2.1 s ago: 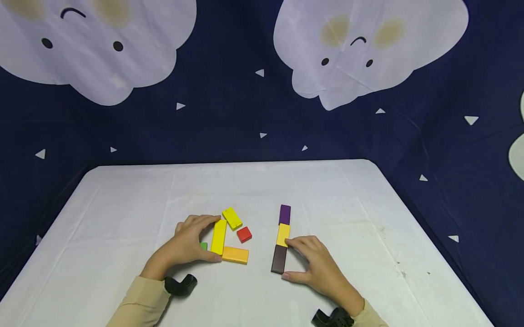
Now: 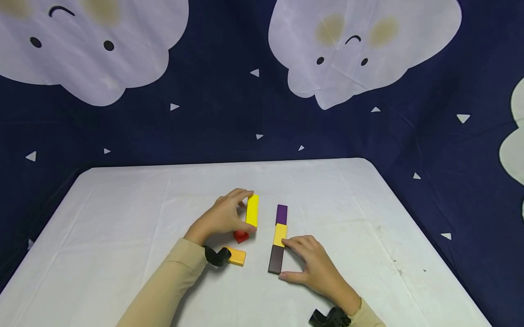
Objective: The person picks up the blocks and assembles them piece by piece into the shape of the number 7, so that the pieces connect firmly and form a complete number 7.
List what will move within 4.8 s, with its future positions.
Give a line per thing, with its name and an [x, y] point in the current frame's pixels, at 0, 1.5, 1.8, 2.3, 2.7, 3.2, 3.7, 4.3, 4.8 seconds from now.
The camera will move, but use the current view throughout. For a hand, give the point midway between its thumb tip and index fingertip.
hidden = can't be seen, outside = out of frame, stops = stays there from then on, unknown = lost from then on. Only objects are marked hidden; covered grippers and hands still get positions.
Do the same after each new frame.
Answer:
long yellow block: [252, 211] [273, 190] [272, 187] [275, 188] [277, 188] [282, 190] [283, 192] [283, 194] [283, 196]
left hand: [256, 211] [276, 190] [274, 188] [277, 188] [280, 188] [284, 190] [285, 191] [284, 195] [284, 197]

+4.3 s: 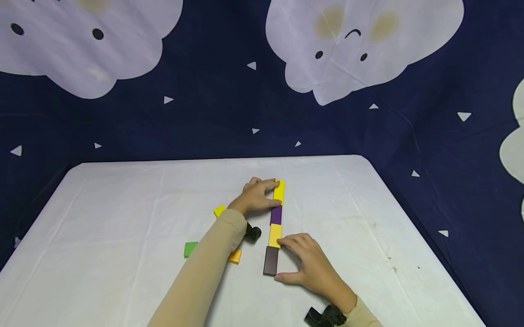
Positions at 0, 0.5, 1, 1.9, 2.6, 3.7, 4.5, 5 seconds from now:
pale amber block: [275, 236] [274, 238] [274, 240] [272, 245] stops
dark brown block: [271, 261] [270, 264] [270, 267] [268, 273] stops
left hand: [281, 192] [280, 195] [280, 197] [279, 202] [276, 202] [266, 219] [269, 258] [271, 269]
right hand: [276, 260] [276, 263] [276, 264] [276, 265] [276, 263] [291, 250] [298, 245] [298, 244]

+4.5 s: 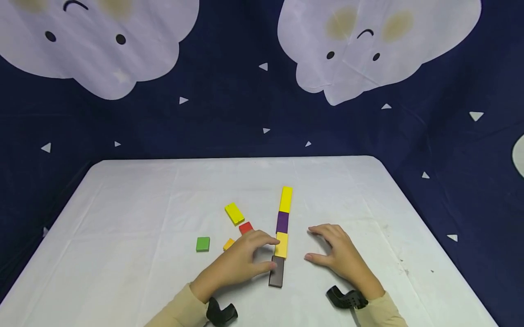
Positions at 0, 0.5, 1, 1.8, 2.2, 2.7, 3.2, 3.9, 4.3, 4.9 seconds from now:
small red block: [246, 229] [246, 229] [246, 229] [246, 229] [246, 229] [246, 229] [246, 230] [262, 205] [271, 189] [274, 183]
left hand: [278, 255] [279, 266] [271, 267] [241, 249] [240, 248] [246, 233] [247, 232] [265, 207] [273, 190] [276, 183]
right hand: [307, 244] [307, 243] [303, 245] [282, 257] stops

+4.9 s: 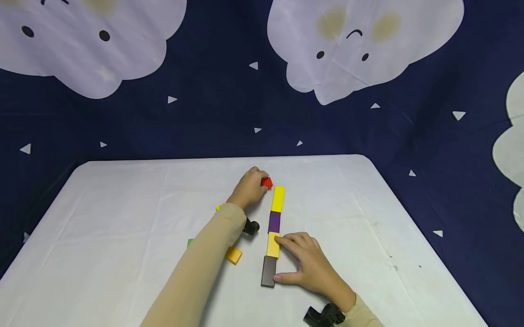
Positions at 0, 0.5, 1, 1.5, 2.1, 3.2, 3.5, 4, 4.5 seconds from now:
small red block: [266, 183] [270, 181] [275, 182] [279, 183] stops
short yellow block: [219, 208] [219, 208] [219, 208] [219, 208] [219, 208] [219, 208] [229, 214] stops
left hand: [268, 182] [271, 182] [275, 180] [279, 181] [270, 180] [230, 206] [228, 210] stops

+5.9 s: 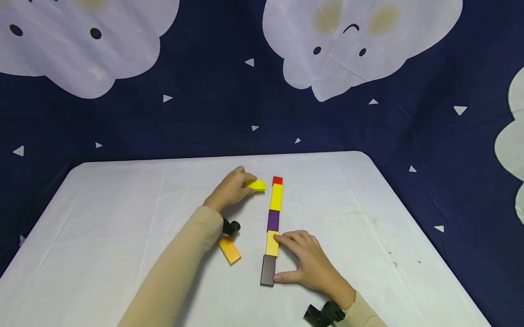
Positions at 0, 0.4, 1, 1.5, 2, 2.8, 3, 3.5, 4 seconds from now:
left hand: [256, 186] [260, 183] [263, 181] [263, 181] [256, 184] [238, 214] [236, 224] [231, 243] [231, 249]

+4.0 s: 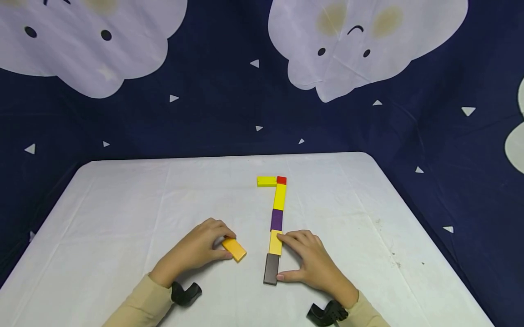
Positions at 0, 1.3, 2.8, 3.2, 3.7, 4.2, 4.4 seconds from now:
orange block: [234, 249] [232, 248] [249, 183] stops
left hand: [235, 248] [236, 250] [251, 184] [249, 184] [249, 183] [248, 181] [244, 182]

